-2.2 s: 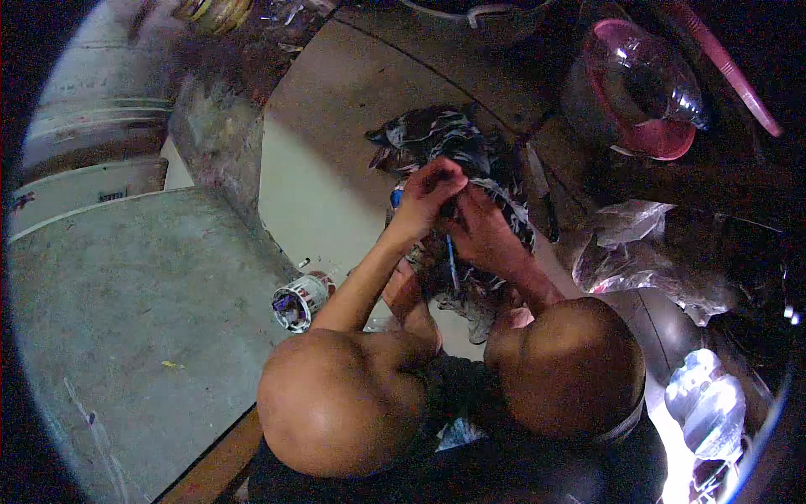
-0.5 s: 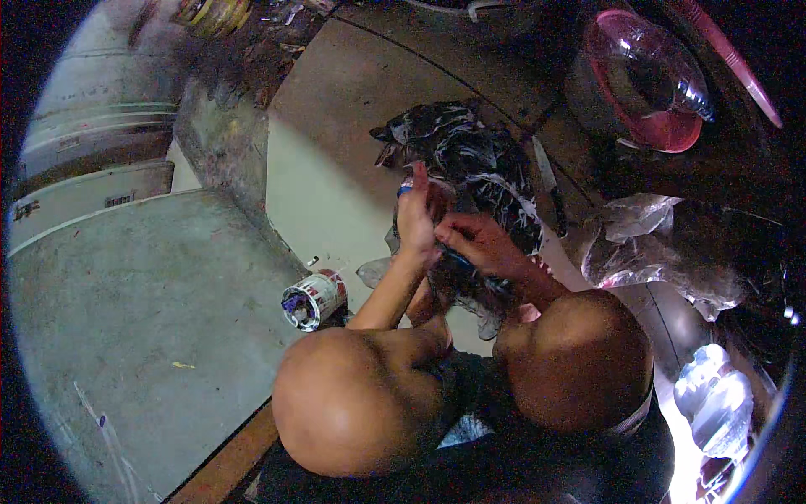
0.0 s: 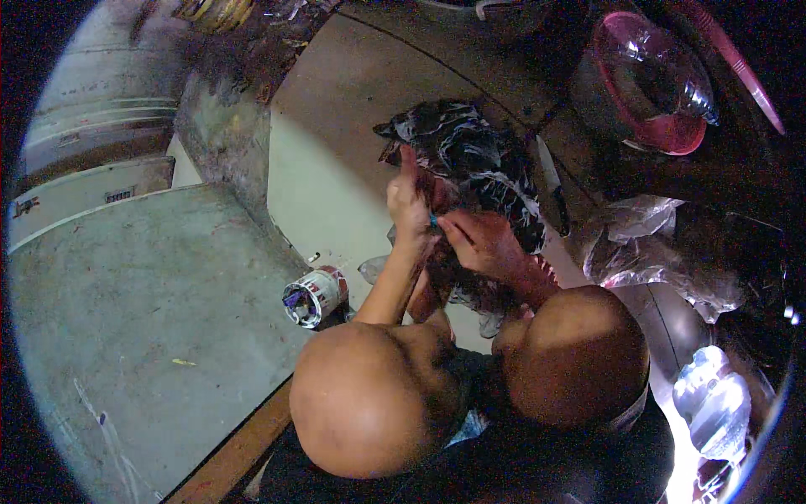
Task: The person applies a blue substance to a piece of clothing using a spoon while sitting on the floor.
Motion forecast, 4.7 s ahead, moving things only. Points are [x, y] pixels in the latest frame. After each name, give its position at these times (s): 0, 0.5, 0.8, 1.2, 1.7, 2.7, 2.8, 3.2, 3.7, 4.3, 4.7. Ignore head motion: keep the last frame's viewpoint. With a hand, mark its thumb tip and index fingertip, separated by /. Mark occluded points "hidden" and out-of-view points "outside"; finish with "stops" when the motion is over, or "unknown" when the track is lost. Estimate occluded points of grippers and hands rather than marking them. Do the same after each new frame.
blue-handled spoon: [435, 222] [448, 204] [453, 213] [487, 167] [472, 162] [457, 154] [455, 155] [457, 173] [424, 170] [395, 159] [402, 171]
left hand: [404, 153]/[425, 190] [439, 224]/[416, 220] [441, 286]/[424, 238] [482, 214]/[451, 182] [449, 218]/[447, 202] [439, 181]/[454, 199] [435, 185]/[443, 196] [478, 178]/[463, 177] [430, 162]/[445, 186] [412, 155]/[436, 174] [426, 165]/[435, 178]
right hand: [442, 230]/[445, 224] [462, 215]/[462, 215] [454, 233]/[453, 235] [469, 225]/[468, 201] [462, 227]/[464, 213] [462, 209]/[460, 194] [459, 216]/[455, 192] [475, 223]/[474, 209] [470, 213]/[473, 201] [498, 146]/[498, 127] [467, 191]/[461, 168]

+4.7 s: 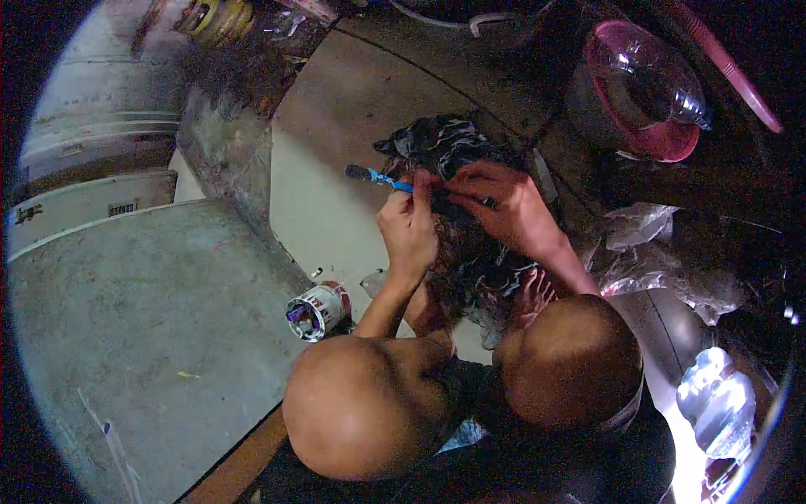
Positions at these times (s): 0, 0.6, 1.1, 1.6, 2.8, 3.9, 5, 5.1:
blue-handled spoon: [401, 186] [407, 211] [421, 224] [417, 229] [412, 218] [396, 202] [370, 209] [383, 190]
left hand: [424, 181]/[433, 192] [431, 191]/[439, 181] [443, 212]/[445, 191] [440, 207]/[443, 182] [429, 197]/[434, 173] [418, 192]/[427, 189] [383, 189]/[401, 183] [389, 190]/[406, 185]
right hand: [464, 205]/[457, 183] [462, 208]/[466, 188] [465, 215]/[471, 196] [463, 209]/[467, 193] [457, 205]/[455, 190] [459, 218]/[444, 200] [508, 180]/[507, 166] [500, 164]/[496, 144]

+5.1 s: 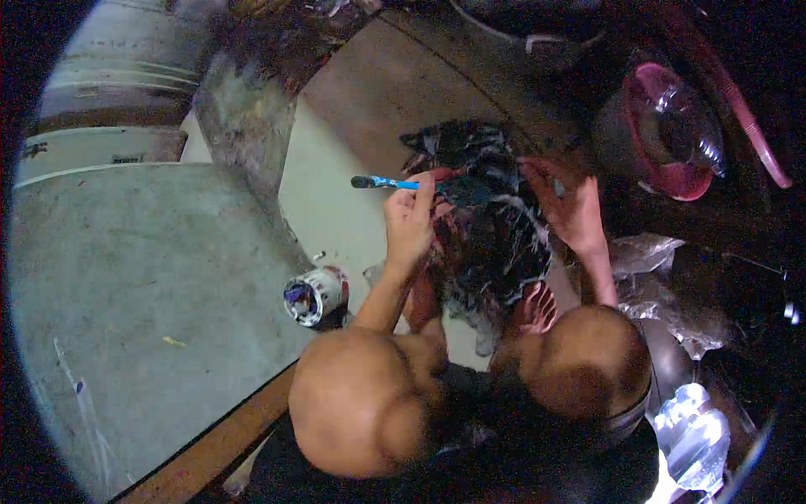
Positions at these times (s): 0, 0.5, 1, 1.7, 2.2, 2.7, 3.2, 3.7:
blue-handled spoon: [409, 185] [418, 197] [416, 207] [419, 202] [458, 203] [454, 195] [450, 201] [449, 202]
black-handled knife: [562, 218] [562, 218] [562, 218] [562, 218] [564, 205] [524, 229] [499, 225] [491, 217]
left hand: [417, 186]/[432, 185] [440, 185]/[449, 174] [443, 193]/[450, 181] [437, 198]/[447, 181] [453, 225]/[459, 238] [446, 211]/[448, 216] [449, 212]/[449, 210] [453, 213]/[455, 226]
right hand: [527, 179]/[527, 159] [478, 217]/[476, 191] [468, 211]/[476, 196] [493, 198]/[496, 182] [546, 207]/[541, 190] [521, 254]/[514, 234] [508, 250]/[503, 219] [498, 249]/[494, 213]

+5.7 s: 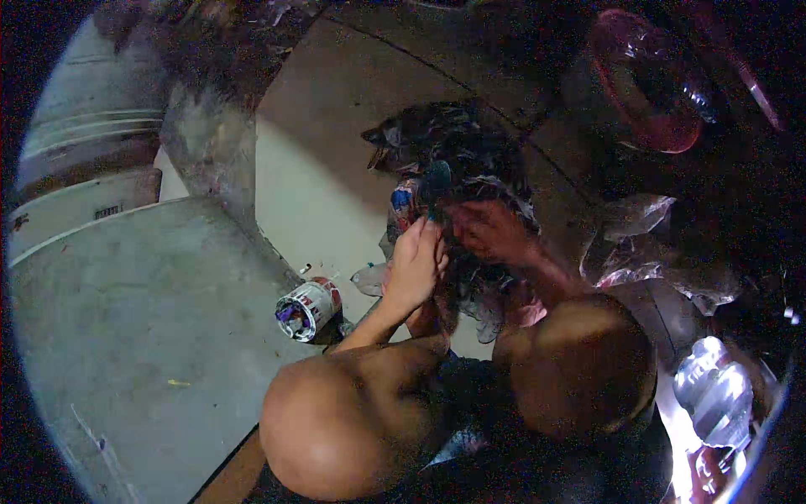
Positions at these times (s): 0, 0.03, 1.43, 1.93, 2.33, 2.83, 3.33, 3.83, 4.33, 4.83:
blue-handled spoon: [435, 210] [434, 211] [428, 225] [435, 224] [429, 237] [429, 222] [430, 222] [437, 225] [428, 225] [427, 223]
black-handled knife: [458, 212] [459, 214] [458, 224] [467, 219] [535, 191] [455, 224] [458, 216] [481, 200] [456, 208] [457, 205]
left hand: [434, 223]/[439, 240] [434, 224]/[438, 241] [429, 232]/[434, 250] [435, 232]/[439, 250] [429, 238]/[434, 257] [431, 227]/[436, 244] stops
right hand: [455, 213]/[459, 235] [456, 215]/[459, 237] [455, 224]/[465, 249] [464, 229]/[470, 224] [476, 216]/[480, 223] [450, 222]/[461, 249] [459, 228]/[456, 225] [485, 203]/[484, 202] [449, 219]/[448, 189] [440, 208]/[445, 196]

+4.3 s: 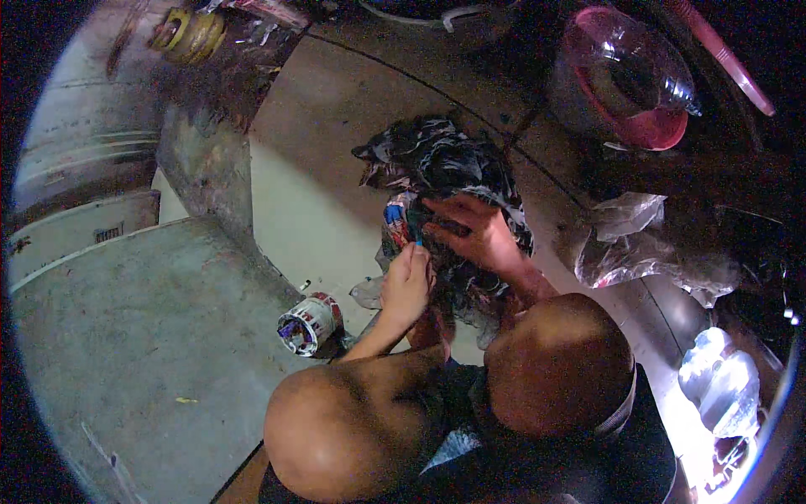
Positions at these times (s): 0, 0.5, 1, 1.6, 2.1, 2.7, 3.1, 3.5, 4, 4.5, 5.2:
black-handled knife: [441, 223] [442, 220] [469, 209] [458, 216] [507, 182] [456, 228] [458, 223] [450, 228] [455, 226] [459, 224] [448, 219]
right hand: [437, 233]/[434, 204] [427, 222]/[432, 210] [438, 204]/[443, 197] [436, 214]/[439, 195] [483, 184]/[476, 183] [456, 241]/[450, 225] [458, 240]/[444, 221] [447, 247]/[438, 227] [445, 236]/[449, 213] [442, 228]/[453, 208] [443, 222]/[455, 204]

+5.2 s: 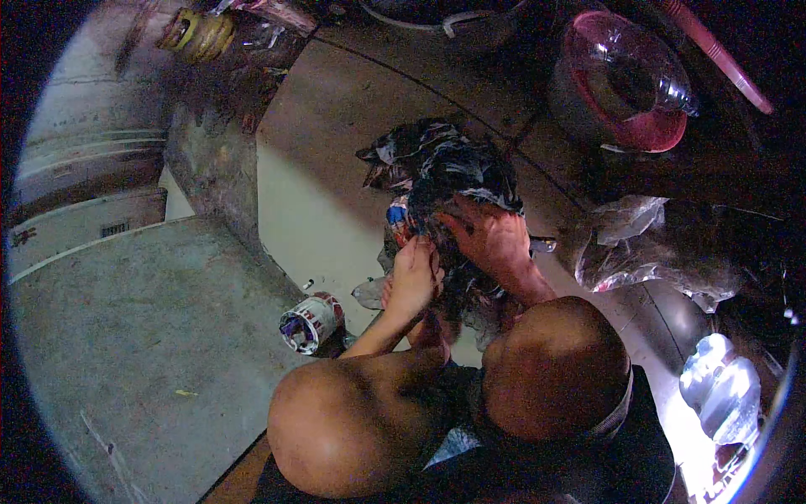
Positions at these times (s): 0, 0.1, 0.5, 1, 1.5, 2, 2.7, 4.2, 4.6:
blue-handled spoon: [421, 231] [443, 229] [435, 224] [431, 223] [440, 222] [438, 221] [426, 229] [454, 239] [452, 232]
black-handled knife: [463, 219] [486, 220] [478, 217] [459, 243] [458, 231] [457, 229] [443, 230] [470, 228] hidden
left hand: [435, 236]/[440, 252] [438, 237]/[445, 253] [431, 238]/[439, 254] [433, 237]/[441, 250] [441, 237]/[446, 244] [445, 236]/[449, 244] [434, 239]/[441, 249] [444, 250]/[448, 251] [441, 245]/[447, 256]
right hand: [458, 221]/[471, 204] [463, 222]/[475, 206] [452, 221]/[463, 207] [449, 227]/[457, 252] [454, 222]/[457, 229] [458, 215]/[461, 225] [456, 227]/[453, 213] [461, 229]/[457, 219] [506, 168]/[513, 147]

